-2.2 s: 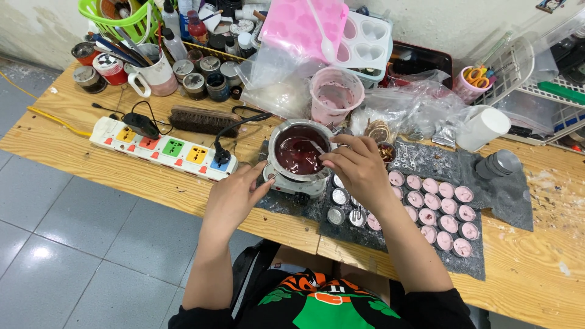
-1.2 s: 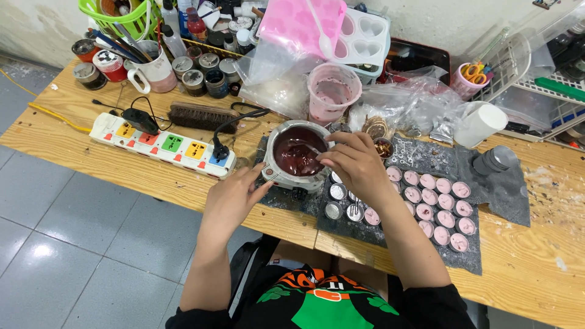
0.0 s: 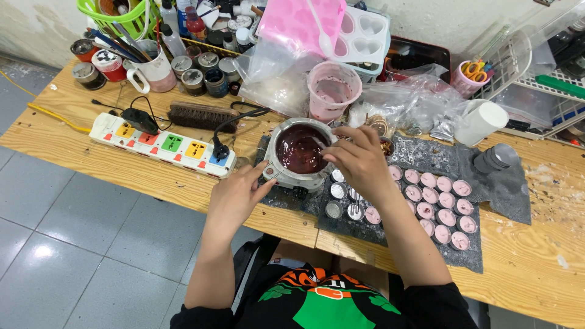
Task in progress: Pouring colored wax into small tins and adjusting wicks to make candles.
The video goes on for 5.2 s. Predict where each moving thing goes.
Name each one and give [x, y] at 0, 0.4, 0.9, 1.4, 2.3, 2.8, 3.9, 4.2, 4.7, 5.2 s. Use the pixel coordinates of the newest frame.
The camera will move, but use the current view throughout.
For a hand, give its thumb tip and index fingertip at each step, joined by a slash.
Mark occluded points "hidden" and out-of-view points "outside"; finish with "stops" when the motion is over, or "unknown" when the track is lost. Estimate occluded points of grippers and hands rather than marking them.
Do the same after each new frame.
metal spoon: [320, 144] [321, 146] [327, 143] [327, 144] [328, 146] [322, 149] [334, 146] stops
metal tweezers: [356, 206] [356, 206] [356, 206] [356, 206] [356, 206] [356, 206] [356, 206] [356, 206] [387, 168] [302, 163]
right hand: [323, 157]/[327, 153] [326, 158]/[329, 154] [338, 142]/[337, 141] [355, 127]/[343, 136] [349, 139]/[344, 142] [329, 158]/[329, 152] [370, 128]/[375, 127] [359, 182]/[374, 186] [385, 162]/[389, 167] [322, 161]/[333, 158]

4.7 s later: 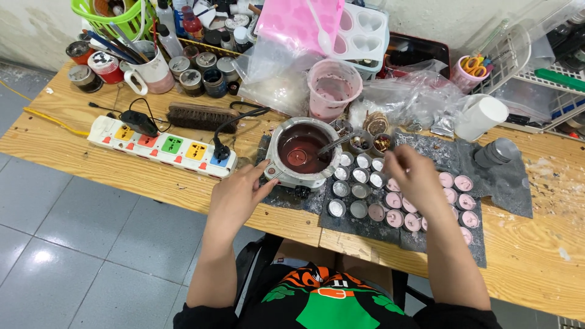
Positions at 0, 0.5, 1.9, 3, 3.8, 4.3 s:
metal tweezers: [388, 165] [308, 158] [310, 154] [348, 168] [360, 166] [371, 168]
small round candle tin: [297, 157] [297, 157] [299, 156] [327, 164] [330, 158] [333, 156]
right hand: [385, 159]/[388, 164] [321, 159]/[332, 156] [330, 150]/[334, 152] [360, 171]/[367, 171] [361, 166]/[367, 163] [366, 167]/[371, 165]

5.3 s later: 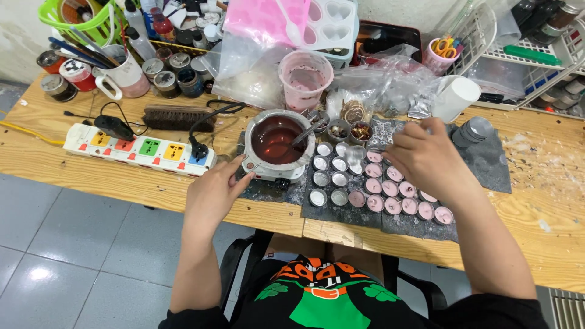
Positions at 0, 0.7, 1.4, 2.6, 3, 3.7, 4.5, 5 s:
metal spoon: [306, 134] [306, 134] [306, 134] [306, 134] [306, 134] [290, 129] [283, 132] [285, 146]
metal tweezers: [376, 153] [369, 164] [368, 164] [357, 164] [337, 178] [318, 186] stops
small round candle tin: [356, 156] [361, 165] [358, 164] [343, 164] stops
right hand: [385, 156]/[391, 153] [383, 176]/[384, 180] [370, 173]/[381, 171] [358, 172]/[361, 164] [336, 182]/[342, 179] [305, 128]/[300, 126] [298, 140]/[294, 136] [301, 147]/[296, 144]

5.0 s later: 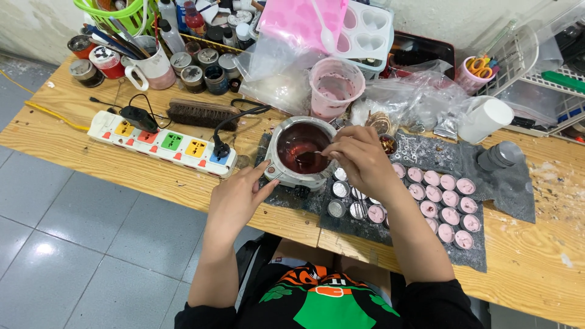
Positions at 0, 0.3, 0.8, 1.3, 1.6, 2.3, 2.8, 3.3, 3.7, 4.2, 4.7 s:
metal spoon: [316, 154] [319, 142] [332, 135] [322, 144] [327, 146] [326, 143] [322, 146] [329, 138] [328, 145] [310, 143] [332, 136]
right hand: [330, 155]/[327, 152] [329, 151]/[325, 144] [350, 142]/[348, 140] [331, 146]/[329, 142] [342, 145]/[339, 144] [338, 146]/[336, 143] [332, 152]/[330, 148] [344, 141]/[343, 140] [339, 145]/[338, 143] [318, 135]/[320, 132] [344, 131]/[344, 131]

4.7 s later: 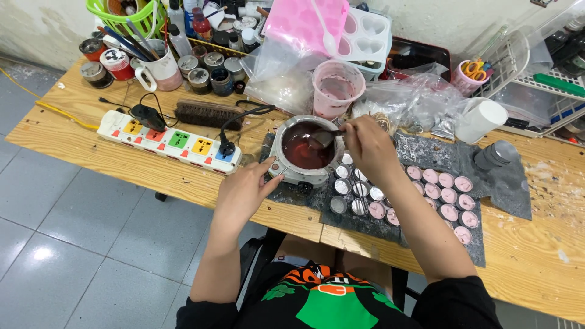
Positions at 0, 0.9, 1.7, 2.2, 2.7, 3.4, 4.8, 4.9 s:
metal spoon: [334, 134] [335, 148] [325, 140] [323, 149] [331, 144] [330, 143] [332, 157] [335, 160]
right hand: [345, 129]/[345, 129] [352, 140]/[349, 143] [335, 142]/[334, 139] [335, 158]/[334, 155] [342, 151]/[343, 150] [343, 144]/[341, 143] [365, 157]/[355, 158] [366, 164]/[358, 165]

